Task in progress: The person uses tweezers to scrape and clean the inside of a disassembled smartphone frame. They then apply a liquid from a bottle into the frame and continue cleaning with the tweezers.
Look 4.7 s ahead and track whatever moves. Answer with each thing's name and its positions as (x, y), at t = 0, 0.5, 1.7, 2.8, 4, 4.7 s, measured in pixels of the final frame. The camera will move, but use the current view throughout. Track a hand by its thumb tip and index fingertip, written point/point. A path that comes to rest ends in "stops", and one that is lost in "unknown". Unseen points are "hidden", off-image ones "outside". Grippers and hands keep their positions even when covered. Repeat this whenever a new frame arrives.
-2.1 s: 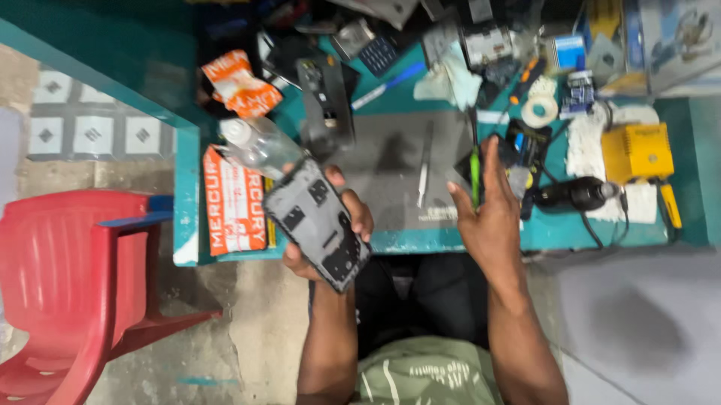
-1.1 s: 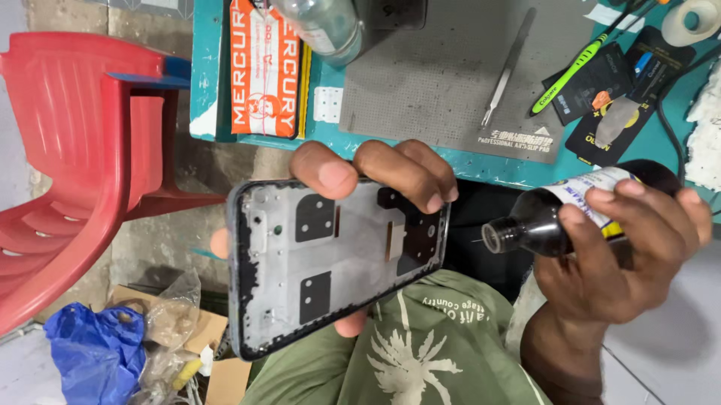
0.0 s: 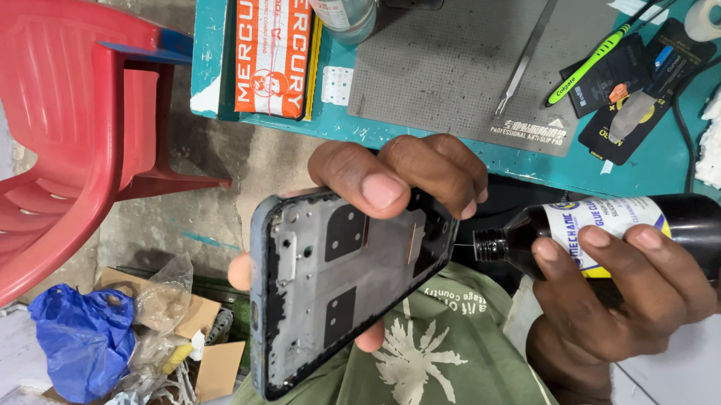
disassembled smartphone frame: (349, 281) (347, 280) (344, 268) (336, 247) (447, 102) (449, 101)
dark bottle of glue cleaner: (603, 236) (605, 237) (596, 245) (683, 190) (678, 169) (678, 169)
metal tweezers: (526, 56) (526, 56) (526, 56) (526, 56) (561, 49) (569, 85)
left hand: (338, 343)/(394, 192) (354, 351)/(387, 194) (357, 343)/(380, 177) (371, 317)/(341, 159) (460, 151)/(426, 76) (460, 148)/(428, 77)
right hand: (559, 250)/(530, 250) (560, 252)/(533, 249) (552, 262)/(526, 264) (625, 179)/outside (508, 96)/(532, 98) (535, 128)/(533, 109)

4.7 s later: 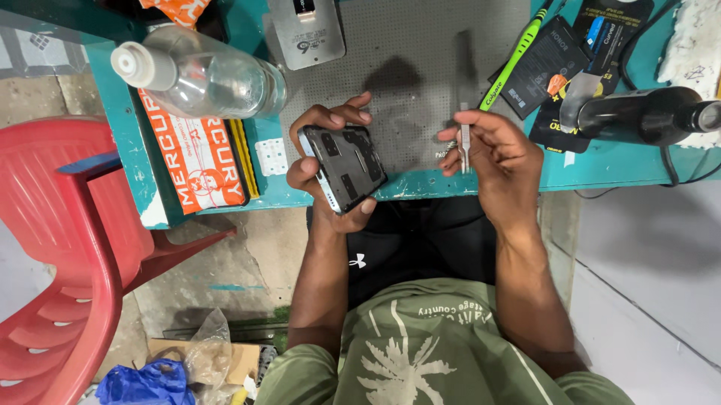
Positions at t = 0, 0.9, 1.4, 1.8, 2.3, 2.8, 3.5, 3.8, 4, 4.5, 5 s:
disassembled smartphone frame: (345, 166) (359, 165) (365, 165) (372, 155) (383, 152) (383, 154) (383, 156) (377, 155) (377, 153) (373, 156) (371, 147)
metal tweezers: (464, 107) (505, 100) (484, 103) (478, 95) (474, 98) (467, 108) (467, 115) (459, 115) (460, 113) (446, 114) (494, 116)
left hand: (377, 198)/(309, 162) (398, 191)/(338, 164) (399, 201)/(344, 171) (397, 194)/(353, 157) (404, 191)/(368, 145) (402, 189)/(370, 149) (402, 189)/(368, 149) (398, 189)/(366, 149) (396, 187)/(360, 148) (393, 189)/(350, 150) (392, 185)/(344, 142)
right hand: (468, 134)/(460, 115) (451, 145)/(476, 118) (414, 149)/(436, 130) (409, 140)/(433, 115) (404, 142)/(434, 113) (404, 146)/(427, 121) (399, 148)/(425, 125) (399, 154)/(419, 132) (398, 156)/(417, 134) (399, 156)/(415, 129) (416, 148)/(425, 132)

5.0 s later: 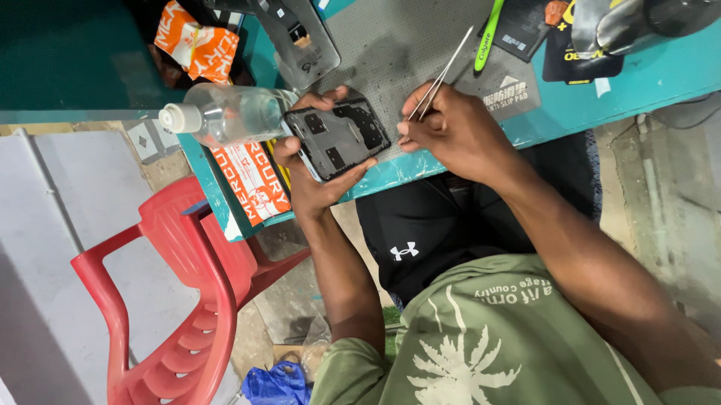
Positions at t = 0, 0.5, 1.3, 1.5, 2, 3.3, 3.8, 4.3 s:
disassembled smartphone frame: (338, 136) (342, 136) (347, 143) (352, 149) (363, 158) (350, 148) (356, 144) (351, 150)
metal tweezers: (440, 75) (438, 73) (434, 69) (430, 68) (435, 76) (428, 67) (426, 63) (428, 78)
left hand: (380, 166)/(299, 137) (372, 171)/(331, 108) (325, 163)/(342, 117) (323, 181)/(348, 133) (350, 199)/(362, 143) (377, 171)/(348, 119) (395, 173)/(340, 163) (383, 179)/(344, 134)
right hand: (401, 127)/(410, 110) (401, 116)/(416, 94) (404, 117)/(417, 94) (405, 118)/(418, 95) (409, 121)/(420, 107) (405, 117)/(413, 104) (401, 114)/(411, 100) (405, 119)/(412, 109)

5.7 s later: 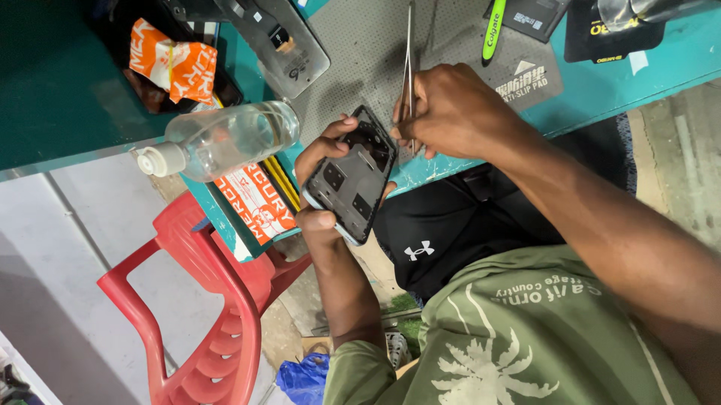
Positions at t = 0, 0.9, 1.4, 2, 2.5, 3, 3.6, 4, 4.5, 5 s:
disassembled smartphone frame: (351, 174) (358, 178) (365, 178) (364, 185) (363, 184) (345, 188) (338, 187) (333, 190) (332, 190) (324, 191)
metal tweezers: (408, 74) (405, 76) (400, 81) (387, 101) (397, 78) (440, 83) (458, 68) (462, 63) (457, 61) (480, 70)
left hand: (354, 204)/(347, 153) (358, 212)/(350, 154) (363, 218)/(356, 154) (360, 224)/(359, 161) (368, 216)/(355, 159) (398, 198)/(325, 218) (389, 188)/(314, 214) (387, 191)/(309, 214) (386, 194)/(302, 213) (384, 196)/(291, 215)
right hand: (399, 132)/(404, 125) (401, 136)/(404, 130) (402, 131)/(406, 125) (396, 139)/(401, 129) (401, 138)/(404, 135) (413, 134)/(415, 116) (422, 144)/(436, 94) (428, 138)/(444, 83) (418, 125)/(446, 97) (451, 82)/(456, 92)

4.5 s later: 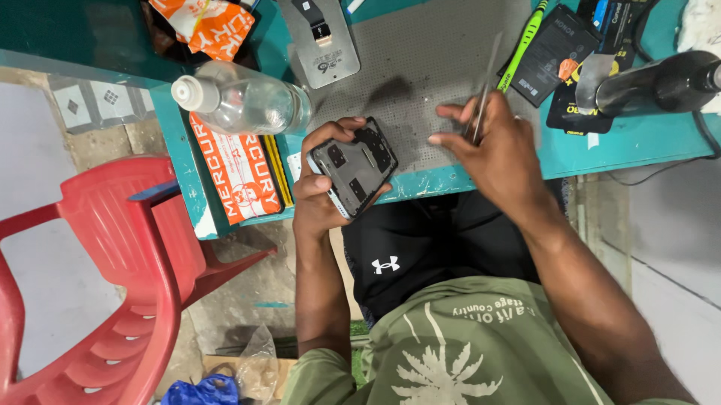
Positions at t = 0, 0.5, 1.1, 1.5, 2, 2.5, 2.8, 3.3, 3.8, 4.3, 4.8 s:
disassembled smartphone frame: (353, 168) (348, 165) (349, 163) (346, 160) (344, 157) (347, 157) (346, 158) (347, 159) (349, 155) (356, 157) (360, 155)
metal tweezers: (486, 90) (505, 102) (430, 185) (565, 142) (556, 138) (554, 136) (553, 136) (553, 137) (546, 137) (537, 138) (509, 107)
left hand: (393, 188)/(331, 177) (392, 189)/(325, 174) (391, 186)/(324, 167) (390, 181)/(318, 161) (391, 177)/(319, 158) (392, 179)/(322, 158) (392, 181)/(320, 159) (394, 183)/(327, 159) (394, 177)/(328, 153) (403, 189)/(322, 148) (406, 185)/(333, 149)
right hand: (436, 135)/(467, 117) (481, 104)/(476, 116) (438, 191)/(454, 174) (541, 142)/(530, 148) (496, 169)/(532, 147) (492, 171)/(527, 150) (489, 172)/(526, 150) (487, 172)/(525, 151) (485, 176)/(522, 155) (494, 163)/(518, 157) (467, 137)/(514, 132)

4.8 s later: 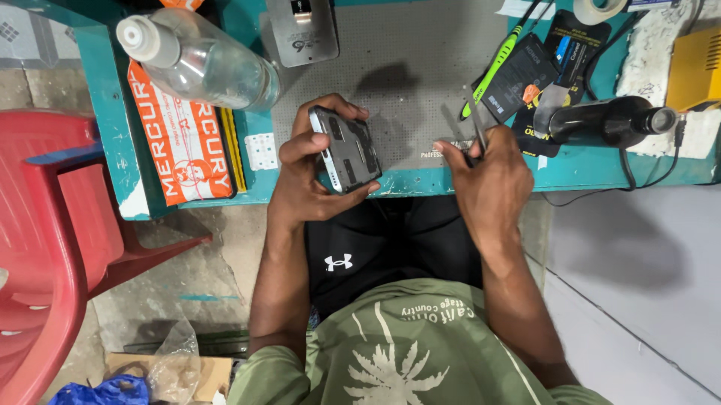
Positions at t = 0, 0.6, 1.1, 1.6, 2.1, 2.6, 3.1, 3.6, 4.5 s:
metal tweezers: (478, 126) (533, 142) (532, 141) (532, 141) (527, 140) (525, 146) (526, 143) (524, 144) (513, 144)
right hand: (435, 148)/(480, 150) (490, 160)/(516, 166) (484, 164)/(513, 164) (470, 169)/(508, 162) (461, 180)/(504, 162) (471, 168)/(506, 165) (465, 172)/(506, 165) (461, 179)/(503, 164) (459, 173)/(493, 164)

